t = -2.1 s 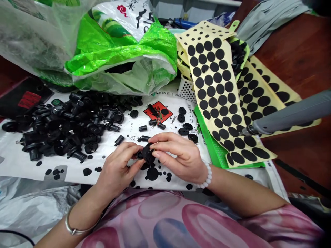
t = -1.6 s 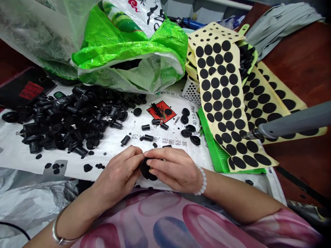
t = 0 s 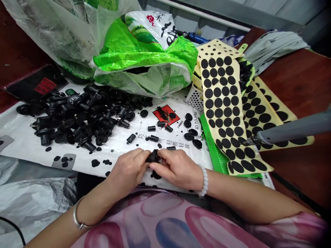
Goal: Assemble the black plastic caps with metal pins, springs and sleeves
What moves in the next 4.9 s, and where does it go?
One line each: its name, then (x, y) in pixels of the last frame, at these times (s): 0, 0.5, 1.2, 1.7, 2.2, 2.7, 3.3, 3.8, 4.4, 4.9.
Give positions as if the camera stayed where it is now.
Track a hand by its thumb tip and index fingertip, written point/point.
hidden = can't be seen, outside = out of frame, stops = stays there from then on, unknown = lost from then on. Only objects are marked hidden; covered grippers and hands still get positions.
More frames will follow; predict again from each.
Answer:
black round plastic cap: (189, 136) (189, 136) (189, 136) (186, 135) (183, 134) (152, 149) (148, 150) (152, 157) (150, 158) (149, 163)
small metal pin with spring: (180, 124) (180, 124) (180, 124) (180, 124) (180, 124) (179, 128) (176, 137) (162, 154) hidden hidden
black round plastic cap: (187, 124) (187, 124) (187, 124) (187, 124) (187, 124) (179, 127) (164, 132) (162, 138) stops
left hand: (146, 160)/(151, 158) (145, 161)/(150, 159) (144, 156)/(151, 150) unknown
right hand: (149, 166)/(160, 167) (146, 169)/(152, 159) (146, 157)/(149, 152) (185, 132)/(185, 127) (180, 137)/(183, 134) (180, 127)/(176, 127) (185, 134)/(180, 135) (172, 151)/(169, 150) (162, 161)/(155, 161) (155, 170)/(155, 171)

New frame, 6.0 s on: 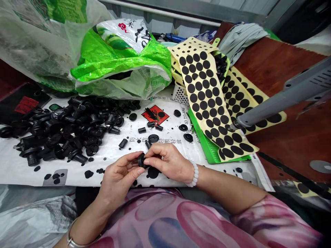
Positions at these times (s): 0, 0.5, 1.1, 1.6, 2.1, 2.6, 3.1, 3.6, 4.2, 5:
black round plastic cap: (142, 161) (137, 162) (138, 167) (137, 165) (150, 157) (175, 139) (171, 145) (154, 156) (152, 162) (148, 157)
black plastic sleeve: (123, 143) (123, 143) (123, 143) (123, 143) (123, 143) (123, 142) (144, 148) (145, 157) (143, 159) (142, 162)
left hand: (146, 168)/(142, 153) (134, 168)/(138, 155) (136, 167)/(142, 170) (137, 168)/(142, 168) (132, 161)/(135, 150) (126, 144)/(120, 140) (148, 151)/(146, 145) (145, 158)/(149, 153) (148, 166)/(151, 167) (143, 165)/(145, 168)
right hand: (145, 161)/(148, 165) (141, 163)/(142, 161) (133, 179)/(134, 164) (139, 174)/(137, 158) (154, 157)/(153, 158) (179, 139)/(179, 139) (176, 146)/(174, 147) (164, 158)/(159, 156) (156, 167)/(147, 156) (146, 169)/(142, 151)

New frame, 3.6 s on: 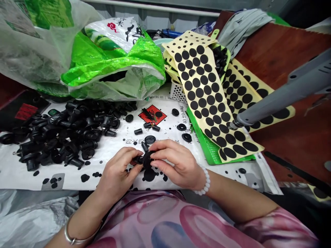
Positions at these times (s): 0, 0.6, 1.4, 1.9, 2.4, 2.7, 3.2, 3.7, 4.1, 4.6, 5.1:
black round plastic cap: (147, 160) (146, 165) (141, 160) (141, 161) (142, 160) (141, 160) (140, 162) (137, 160) (135, 149) (133, 151) (133, 159)
black plastic sleeve: (138, 160) (136, 162) (133, 166) (132, 164) (133, 163) (134, 164) (133, 163) (130, 163) (128, 153) hidden hidden
left hand: (139, 161)/(143, 155) (143, 169)/(146, 170) (136, 169)/(139, 171) (136, 166)/(141, 165) (135, 165)/(140, 163) (136, 165)/(142, 162) (135, 164)/(140, 161) (131, 164)/(135, 163) (132, 155)/(136, 154) (128, 157)/(133, 150) (130, 164)/(133, 160)
right hand: (155, 162)/(150, 160) (148, 171)/(139, 159) (137, 173)/(135, 154) (133, 185)/(128, 144) (131, 187)/(129, 148) (133, 170)/(143, 159) (135, 176)/(136, 157) (130, 175)/(133, 156) (125, 154)/(137, 145) (124, 159)/(127, 145) (131, 169)/(129, 149)

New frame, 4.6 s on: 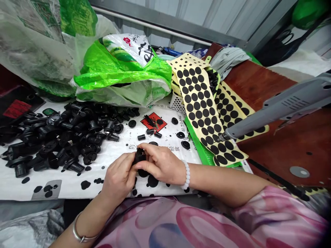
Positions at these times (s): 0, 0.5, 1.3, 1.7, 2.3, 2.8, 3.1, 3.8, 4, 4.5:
black round plastic cap: (141, 156) (141, 164) (132, 169) (137, 175) (139, 175) (138, 169) (138, 173) (138, 178) (142, 182) (134, 161)
small metal pin with spring: hidden hidden (134, 167) hidden hidden hidden hidden hidden hidden (135, 159)
left hand: (136, 162)/(140, 155) (138, 169)/(140, 165) (132, 177)/(135, 176) (136, 182)/(140, 178) (137, 179)/(141, 175) (132, 175)/(135, 165) (134, 178)/(139, 169) (133, 183)/(140, 177) (137, 186)/(143, 187) (134, 167)/(132, 158)
right hand: (134, 164)/(136, 150) (140, 174)/(138, 154) (136, 196)/(127, 155) (137, 197)/(133, 171) (140, 188)/(132, 167) (131, 185)/(146, 167) (142, 183)/(137, 174) (144, 183)/(138, 174) (147, 184)/(141, 178) (143, 163)/(139, 150)

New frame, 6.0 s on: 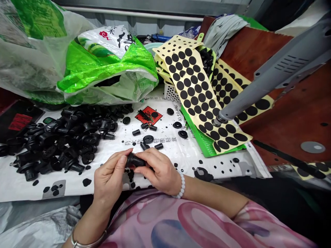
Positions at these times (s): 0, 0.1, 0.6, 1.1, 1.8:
left hand: (126, 158)/(131, 151) (126, 156)/(131, 151) (127, 158)/(131, 151) (124, 161)/(127, 145) (129, 163)/(129, 150)
right hand: (135, 169)/(134, 158) (136, 167)/(133, 158) (135, 165)/(133, 162) (133, 160)/(131, 155) (130, 165)/(134, 160)

